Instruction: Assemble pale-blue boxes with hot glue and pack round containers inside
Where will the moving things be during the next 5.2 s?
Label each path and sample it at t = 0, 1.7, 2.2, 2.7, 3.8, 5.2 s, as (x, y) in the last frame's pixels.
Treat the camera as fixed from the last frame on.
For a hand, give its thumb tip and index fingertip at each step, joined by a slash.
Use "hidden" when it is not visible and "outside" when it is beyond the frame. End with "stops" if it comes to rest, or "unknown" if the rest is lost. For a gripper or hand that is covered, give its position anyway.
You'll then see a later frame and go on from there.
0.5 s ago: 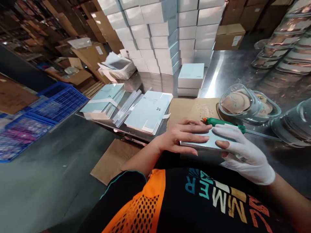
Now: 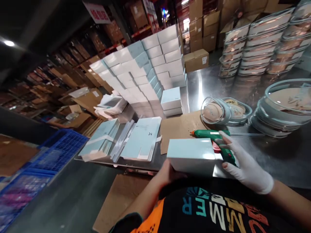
pale-blue box: (191, 156) (170, 89) stops
pale-blue box: (142, 137) hidden (171, 139) (203, 144) (195, 155) (191, 152)
green hot glue gun: (214, 137) (214, 137) (214, 137) hidden hidden (222, 151)
right hand: (222, 157)/(223, 136) (257, 169)/(254, 166) (214, 154)/(209, 135) unknown

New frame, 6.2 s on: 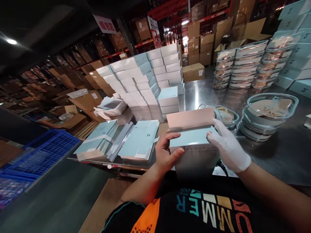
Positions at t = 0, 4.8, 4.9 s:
pale-blue box: (194, 148) (183, 147) (186, 146)
left hand: (183, 148)/(177, 135) (172, 143)/(169, 136) (175, 144)/(172, 136)
right hand: (205, 129)/(202, 117) (213, 134)/(217, 145) (212, 133)/(214, 135)

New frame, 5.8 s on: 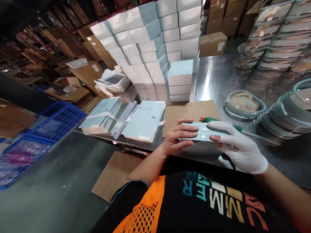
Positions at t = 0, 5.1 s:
pale-blue box: (201, 137) (183, 63)
pale-blue box: (145, 120) (199, 138)
left hand: (192, 144)/(198, 135) (185, 133)/(179, 118)
right hand: (216, 141)/(208, 139) (239, 117)/(232, 121)

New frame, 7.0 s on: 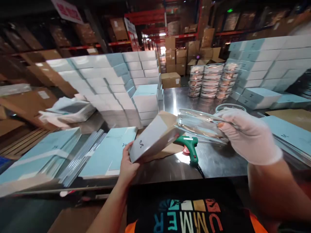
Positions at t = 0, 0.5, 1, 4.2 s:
pale-blue box: (154, 138) (161, 144) (165, 150) (164, 151)
round clear container with patterned insert: (204, 126) (203, 135) (201, 147) hidden
left hand: (147, 156)/(135, 143) (156, 161)/(145, 147) (161, 166)/(150, 149) (154, 148)/(151, 140)

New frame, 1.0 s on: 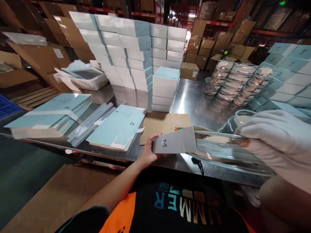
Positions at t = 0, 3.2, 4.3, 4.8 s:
pale-blue box: (175, 141) (177, 142) (175, 137) (174, 101)
left hand: (166, 155)/(158, 136) (169, 136)/(163, 127) (162, 145)/(157, 130) unknown
right hand: (226, 136)/(226, 140) (194, 127)/(191, 122) (193, 148)/(203, 129) (194, 143)/(195, 133)

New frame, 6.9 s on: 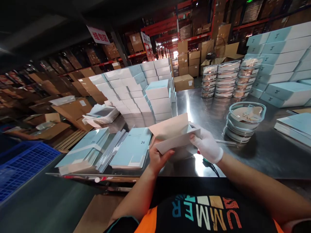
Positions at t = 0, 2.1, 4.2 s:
pale-blue box: (175, 138) (166, 149) (183, 149)
round clear container with patterned insert: (247, 113) (247, 113) (184, 149)
left hand: (172, 150)/(164, 141) (165, 139)/(159, 132) (177, 160)/(169, 147)

